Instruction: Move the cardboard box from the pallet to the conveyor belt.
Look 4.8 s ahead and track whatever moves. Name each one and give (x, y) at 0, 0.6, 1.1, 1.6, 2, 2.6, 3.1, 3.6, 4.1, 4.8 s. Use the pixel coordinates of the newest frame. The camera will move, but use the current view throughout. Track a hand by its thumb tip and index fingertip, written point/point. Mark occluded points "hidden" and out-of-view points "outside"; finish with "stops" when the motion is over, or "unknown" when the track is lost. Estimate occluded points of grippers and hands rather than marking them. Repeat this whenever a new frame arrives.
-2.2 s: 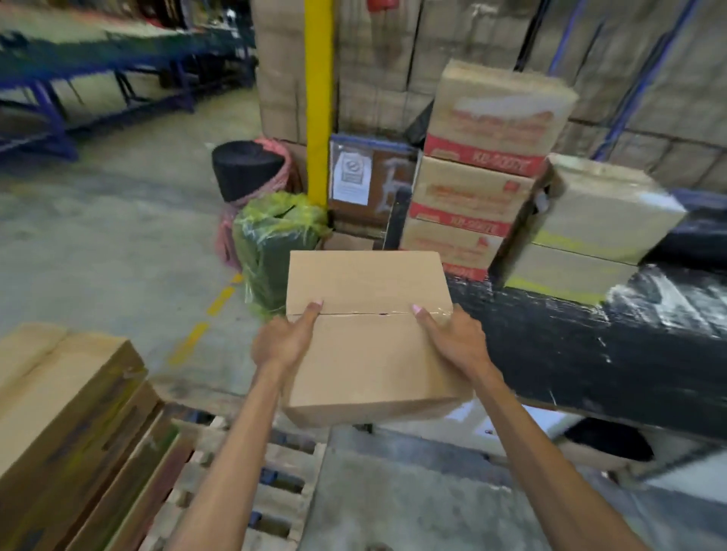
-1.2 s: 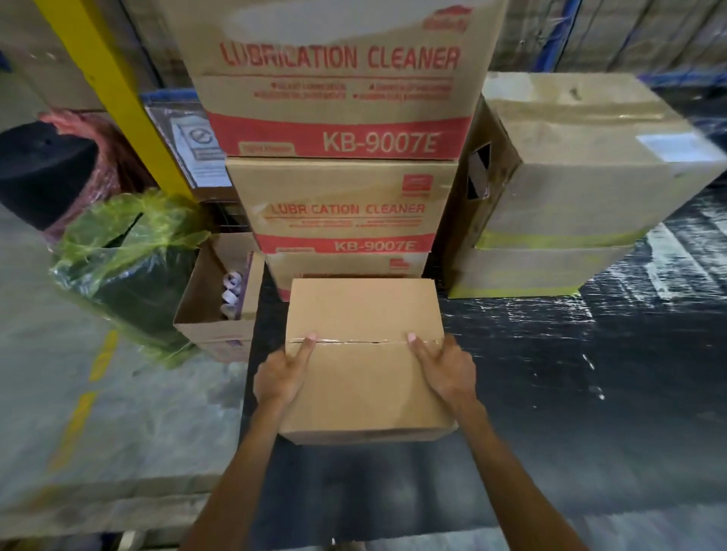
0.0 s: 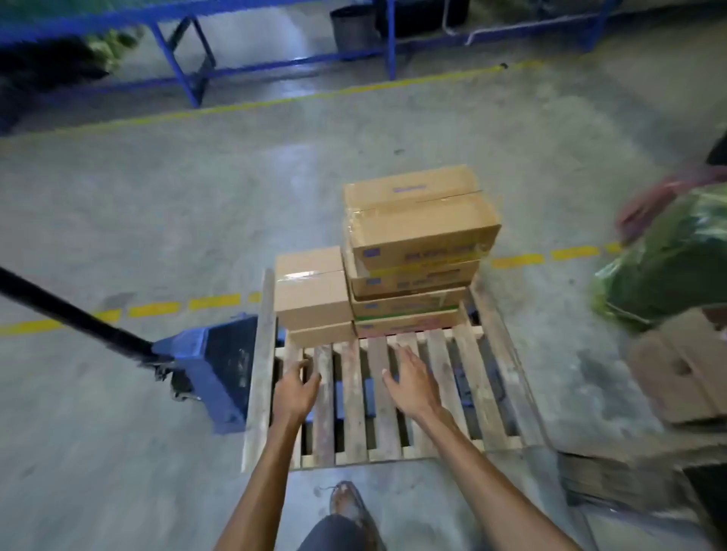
plain cardboard box: (311, 287) (311, 287) (311, 287) (301, 287) (280, 289) (381, 326) outside hidden outside hidden
left hand: (318, 377)/(310, 371) (221, 314)/(216, 309) (265, 272)/(254, 277) (280, 276)/(268, 287) (255, 284)/(247, 294) (339, 306)/(333, 310) outside outside outside outside
right hand: (385, 367)/(398, 342) (291, 304)/(302, 285) (315, 264)/(328, 257) (312, 269)/(331, 270) (294, 267)/(315, 276) (421, 329)/(452, 347) outside unknown

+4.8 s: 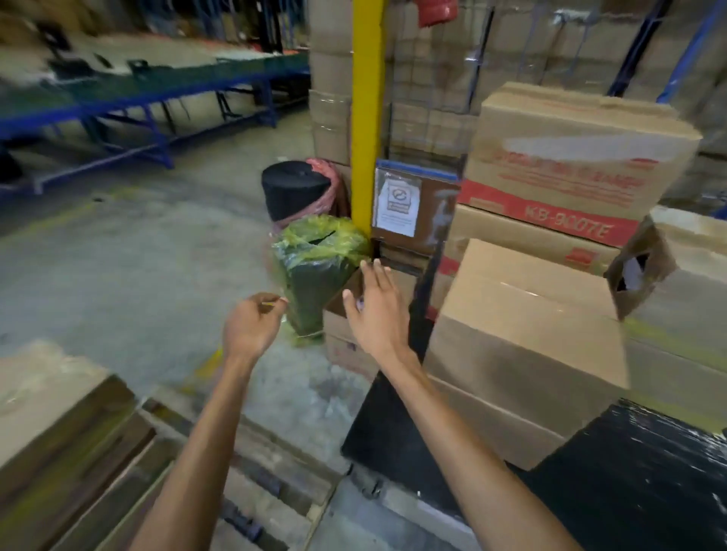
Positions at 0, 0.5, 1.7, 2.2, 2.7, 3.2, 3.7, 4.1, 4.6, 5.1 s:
plain cardboard box: outside outside outside outside outside outside (304, 370) (600, 244) (548, 258) (513, 263)
left hand: (286, 299)/(282, 302) outside outside outside outside outside (91, 384)/(130, 342) (515, 147)/(466, 178) (529, 177)/(486, 191) (469, 178)/(453, 194)
right hand: (349, 289)/(367, 262) outside outside outside outside outside (362, 457)/(428, 430) outside (681, 210)/(679, 243) (639, 182)/(659, 181)

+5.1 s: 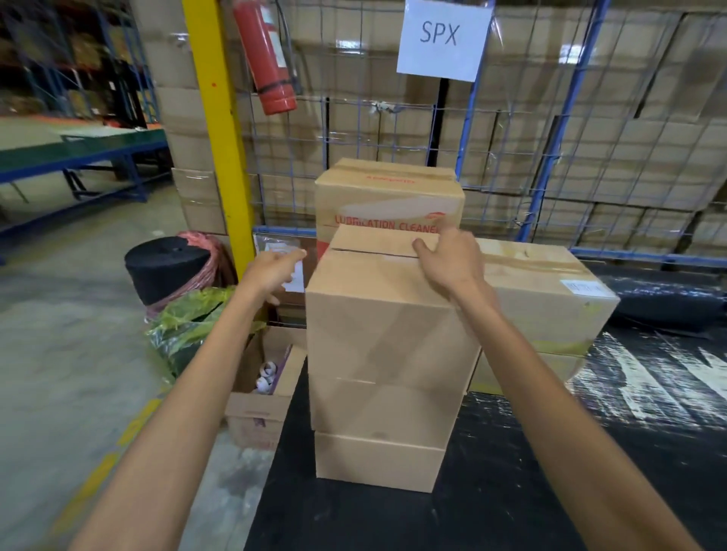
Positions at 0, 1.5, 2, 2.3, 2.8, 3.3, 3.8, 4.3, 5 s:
Glodway box with yellow stripe: hidden outside outside outside outside outside outside (640, 491) (602, 436)
left hand: (303, 248)/(296, 262) outside outside outside outside outside outside (562, 444)/(513, 454) (526, 410)/(487, 413)
right hand: (418, 237)/(434, 233) outside outside outside outside outside outside outside (656, 421)/(677, 415)

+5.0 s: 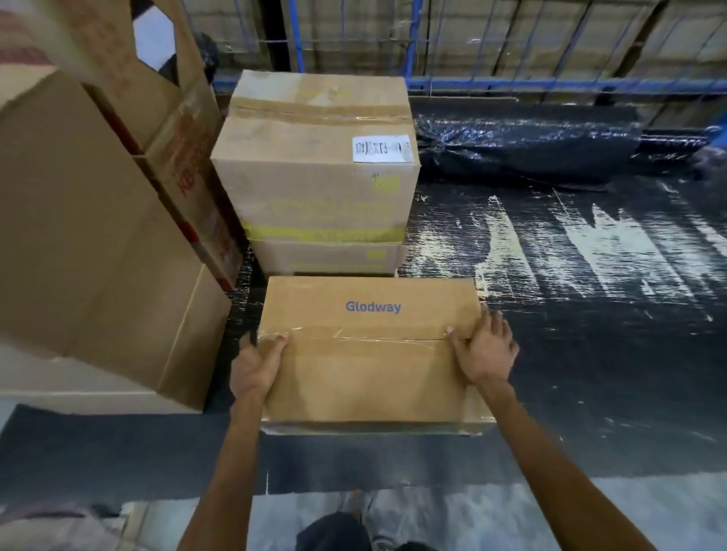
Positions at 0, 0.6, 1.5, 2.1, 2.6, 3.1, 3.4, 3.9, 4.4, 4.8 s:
Glodway box with yellow stripe: (373, 352) (378, 458) stops
Glodway box with brown stripe: outside outside outside outside outside outside outside outside outside (409, 383)
left hand: (285, 331)/(251, 334) outside outside outside outside outside unknown
right hand: (449, 326)/(485, 312) outside outside outside outside outside outside outside outside (573, 340)/(582, 325)

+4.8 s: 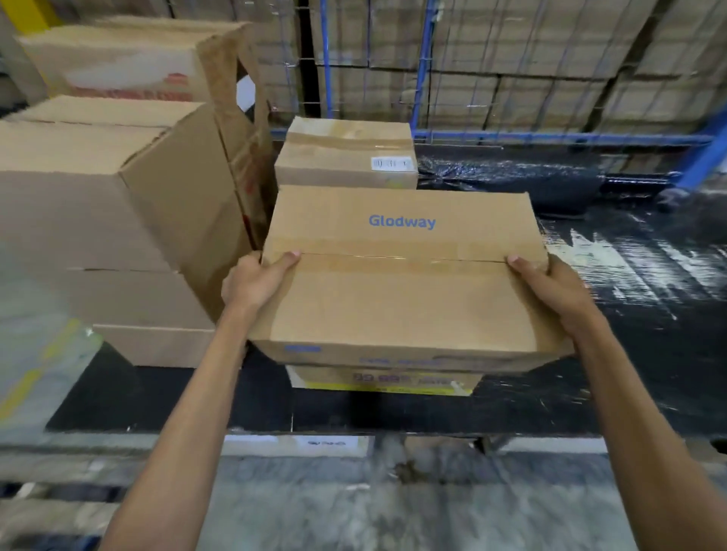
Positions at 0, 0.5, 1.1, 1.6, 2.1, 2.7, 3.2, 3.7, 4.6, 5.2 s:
Glodway box with brown stripe: (407, 278) (392, 290) (383, 323) stops
Glodway box with green stripe: outside outside outside outside outside outside outside outside outside (359, 336)
left hand: (295, 246)/(282, 262) (307, 255)/(299, 268) (72, 476)/(42, 461) outside outside outside outside outside outside (94, 265)/(121, 295)
right hand: (508, 252)/(522, 259) (475, 259)/(488, 273) (161, 425)/(164, 386) outside outside outside outside outside outside (653, 306)/(642, 328)

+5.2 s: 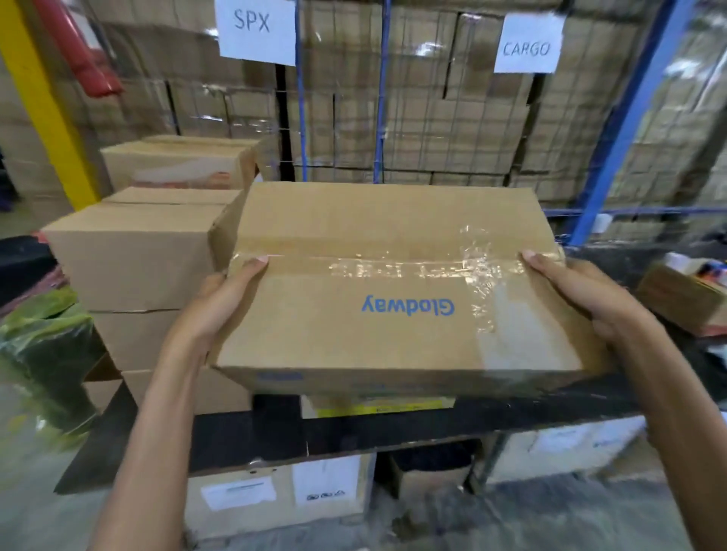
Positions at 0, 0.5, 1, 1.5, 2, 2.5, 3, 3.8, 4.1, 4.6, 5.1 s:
Glodway box with green stripe: (403, 284) (388, 243) (388, 261) (384, 269) stops
Glodway box with pink stripe: outside outside outside outside outside outside outside outside outside outside (125, 533)
left hand: (270, 258)/(271, 278) (304, 206)/(296, 222) (297, 223)/(291, 238) (114, 400)/(93, 406) outside outside outside outside outside outside outside
right hand: (523, 252)/(526, 269) (451, 200)/(463, 224) (443, 225)/(462, 213) (209, 379)/(206, 339) outside outside outside outside outside outside (213, 513)/(266, 498)

